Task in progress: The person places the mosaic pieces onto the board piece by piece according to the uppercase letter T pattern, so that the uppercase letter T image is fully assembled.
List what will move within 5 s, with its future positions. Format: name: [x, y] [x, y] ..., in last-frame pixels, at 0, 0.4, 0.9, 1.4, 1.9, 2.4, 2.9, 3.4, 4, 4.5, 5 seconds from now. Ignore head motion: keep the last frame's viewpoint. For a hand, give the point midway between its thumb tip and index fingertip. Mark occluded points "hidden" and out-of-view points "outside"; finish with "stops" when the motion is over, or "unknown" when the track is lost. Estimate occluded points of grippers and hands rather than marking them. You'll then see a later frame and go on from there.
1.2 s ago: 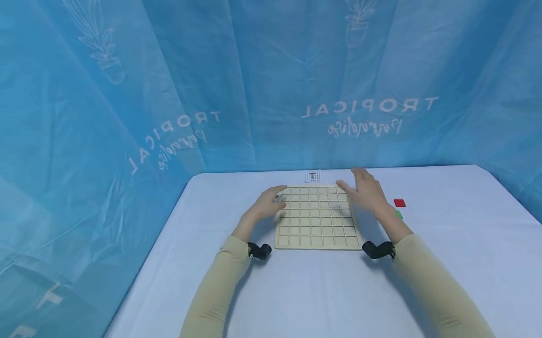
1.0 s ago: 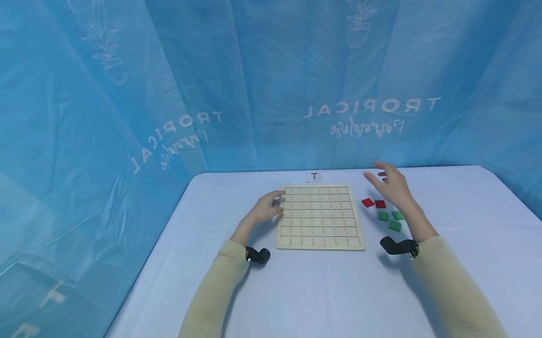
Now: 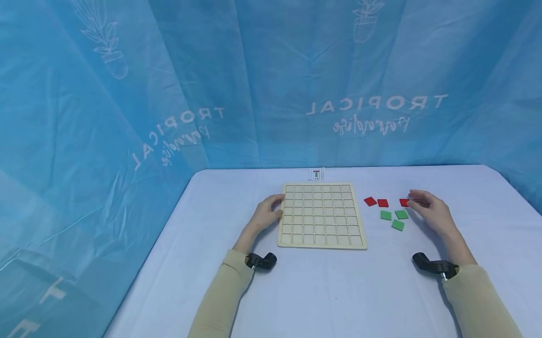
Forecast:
red square tile: [404, 202] [405, 202] [408, 194] [377, 174] [337, 177] [311, 182] [308, 192] stops
right hand: [402, 196] [402, 199] [403, 191] [374, 172] [332, 174] [308, 179] [303, 188] [302, 192] [305, 185] [358, 166] [380, 189]

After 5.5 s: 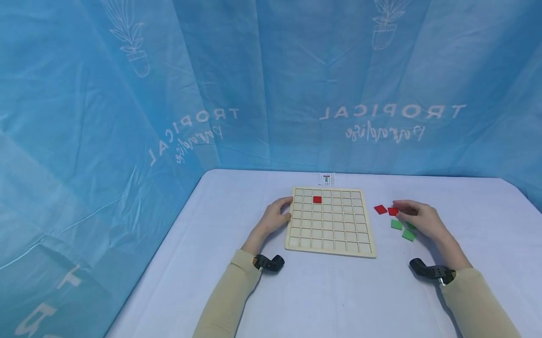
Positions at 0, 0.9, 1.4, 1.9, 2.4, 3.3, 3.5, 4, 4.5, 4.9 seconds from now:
red square tile: [393, 211] [362, 186] [330, 188] [326, 198] stops
right hand: [388, 207] [357, 183] [326, 186] [322, 195] [321, 197] [376, 191] [381, 196] [376, 206] stops

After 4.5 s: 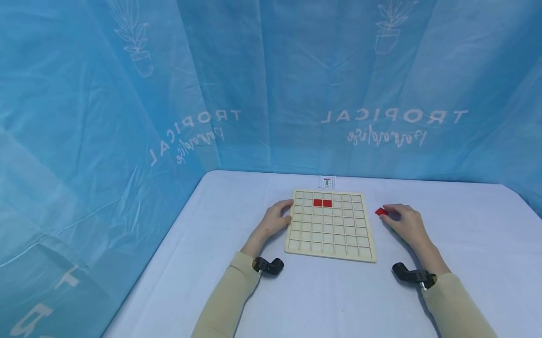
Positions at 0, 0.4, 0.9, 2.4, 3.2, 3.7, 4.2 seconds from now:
red square tile: [381, 212] [383, 211] [367, 190] [337, 204] stops
right hand: [376, 210] [379, 208] [362, 187] [334, 195] [407, 202] [418, 223] [413, 227]

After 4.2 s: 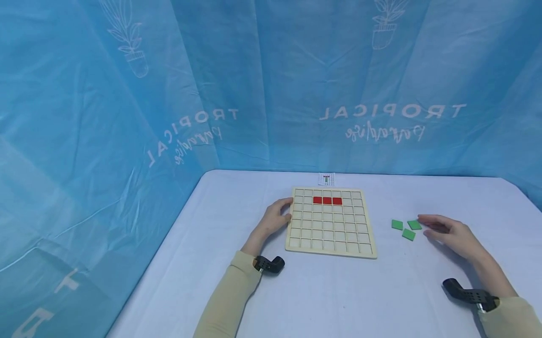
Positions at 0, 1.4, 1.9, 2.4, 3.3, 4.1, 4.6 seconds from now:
green square tile: [414, 224] [416, 196] [364, 187] [334, 191] [329, 202] [328, 208] [327, 208]
right hand: [413, 223] [412, 195] [362, 184] [331, 188] [326, 199] stops

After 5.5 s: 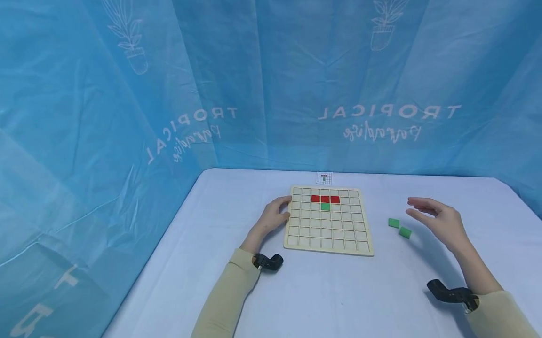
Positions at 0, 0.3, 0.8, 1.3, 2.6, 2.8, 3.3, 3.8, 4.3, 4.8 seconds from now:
green square tile: [405, 232] [405, 232] [405, 232] [408, 229] [332, 194] [330, 196] [327, 209] [326, 213] stops
right hand: [400, 204] [405, 217] [401, 230] [403, 226] [327, 192] [325, 195] [322, 207] [321, 211] [320, 212] [334, 194]

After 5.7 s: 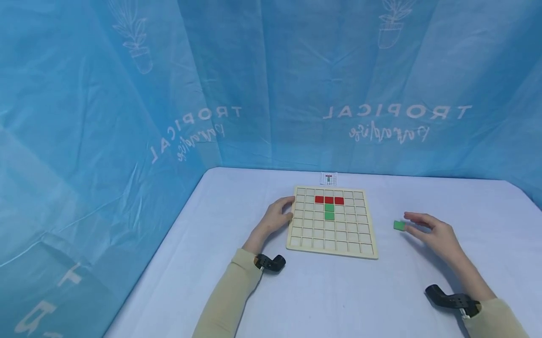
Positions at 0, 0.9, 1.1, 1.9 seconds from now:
green square tile: [399, 225] [403, 205] [388, 194] [332, 213]
right hand: [397, 219] [399, 204] [386, 195] [330, 211]

